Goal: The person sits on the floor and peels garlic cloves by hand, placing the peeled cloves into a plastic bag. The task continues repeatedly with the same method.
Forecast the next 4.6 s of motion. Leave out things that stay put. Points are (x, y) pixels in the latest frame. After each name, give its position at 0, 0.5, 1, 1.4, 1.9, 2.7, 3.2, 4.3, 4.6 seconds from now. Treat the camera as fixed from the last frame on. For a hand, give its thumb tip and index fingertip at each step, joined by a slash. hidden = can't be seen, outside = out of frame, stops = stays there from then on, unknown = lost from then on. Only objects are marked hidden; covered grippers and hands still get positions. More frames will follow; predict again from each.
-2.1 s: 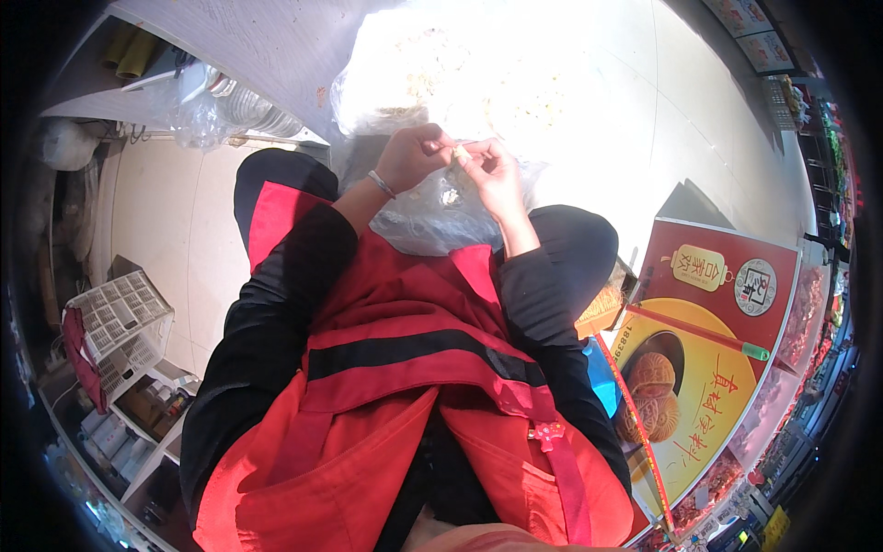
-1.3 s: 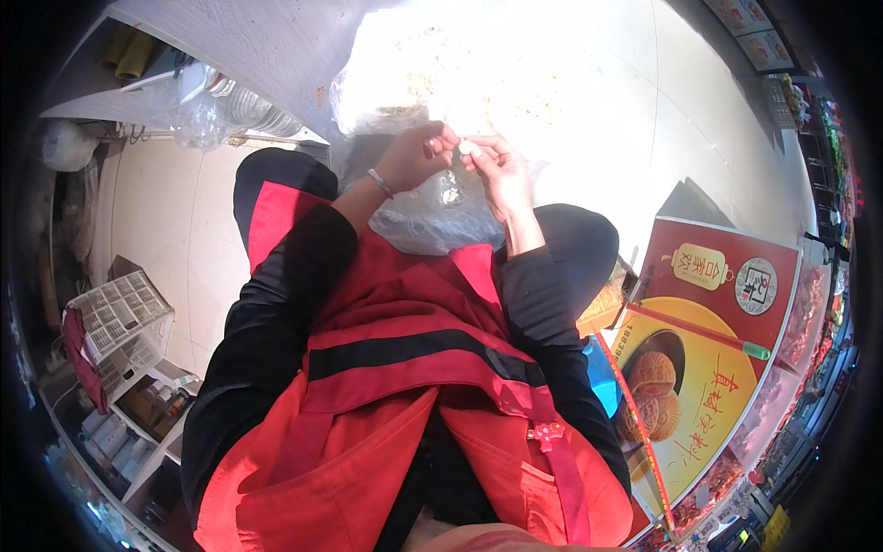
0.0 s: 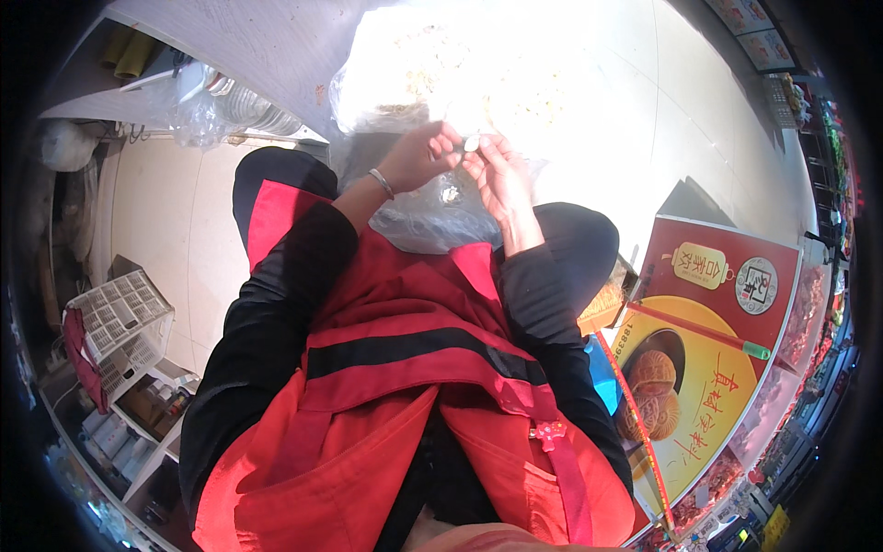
garlic clove: hidden hidden hidden hidden hidden (456, 136) (466, 148) (461, 154) (465, 147)
left hand: (454, 162)/(455, 149) (445, 135)/(449, 127) (399, 74)/(399, 58) (377, 26)/(382, 19) (401, 62)/(405, 59) (450, 133)/(458, 131) (451, 153)/(457, 146) (444, 153)/(441, 150) (431, 145)/(426, 141)
right hand: (485, 139)/(479, 136) (522, 118)/(522, 113) (481, 139)/(475, 132) (460, 147)/(453, 145) (447, 149)/(444, 148) (452, 144)/(448, 132) (469, 147)/(464, 142) (463, 152)/(458, 148) (472, 148)/(467, 141)

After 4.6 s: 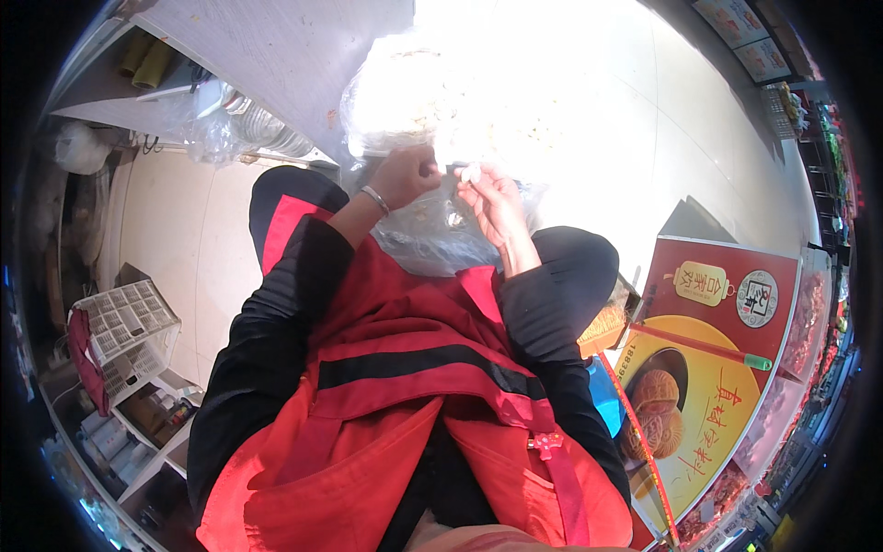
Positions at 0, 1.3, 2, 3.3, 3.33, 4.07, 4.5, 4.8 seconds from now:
left hand: (437, 171)/(432, 166) (444, 174)/(440, 169) (452, 177)/(451, 173) (440, 120)/(437, 117) (445, 140)/(442, 130) (425, 119)/(433, 110) (419, 136)/(417, 123) (432, 119)/(424, 116)
right hand: (476, 174)/(471, 166) (459, 180)/(457, 170) (458, 183)/(460, 168) (513, 148)/(508, 144) (512, 148)/(507, 144) (466, 174)/(472, 147) (465, 177)/(466, 168) (469, 167)/(467, 159)

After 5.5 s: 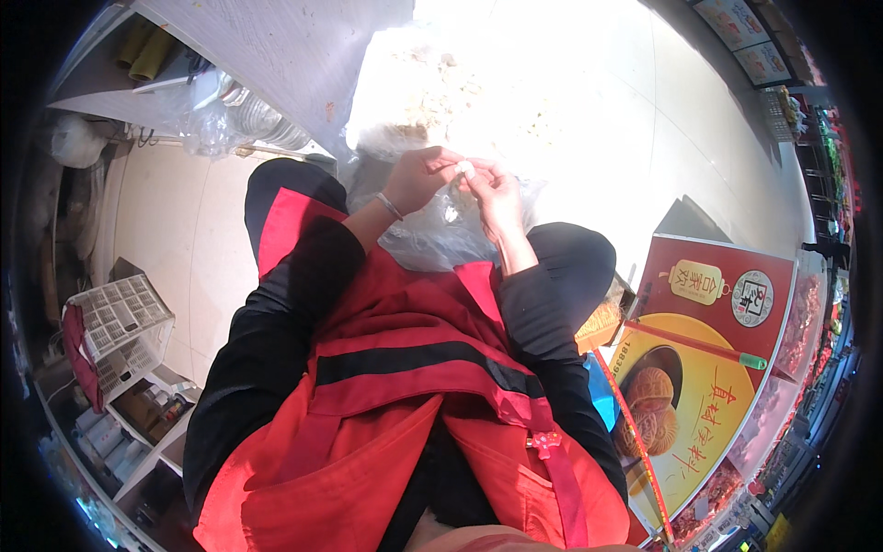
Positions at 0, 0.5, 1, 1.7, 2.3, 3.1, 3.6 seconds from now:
left hand: (458, 169)/(464, 163) (455, 167)/(456, 164) (450, 162)/(449, 157) (457, 174)/(456, 169) (447, 165)/(453, 158) (451, 109)/(462, 101) (435, 117)/(440, 116)
right hand: (466, 171)/(466, 160) (468, 172)/(470, 156) (464, 174)/(472, 158) (463, 177)/(466, 170) (487, 163)/(486, 147) (518, 143)/(514, 138) (498, 147)/(493, 140)

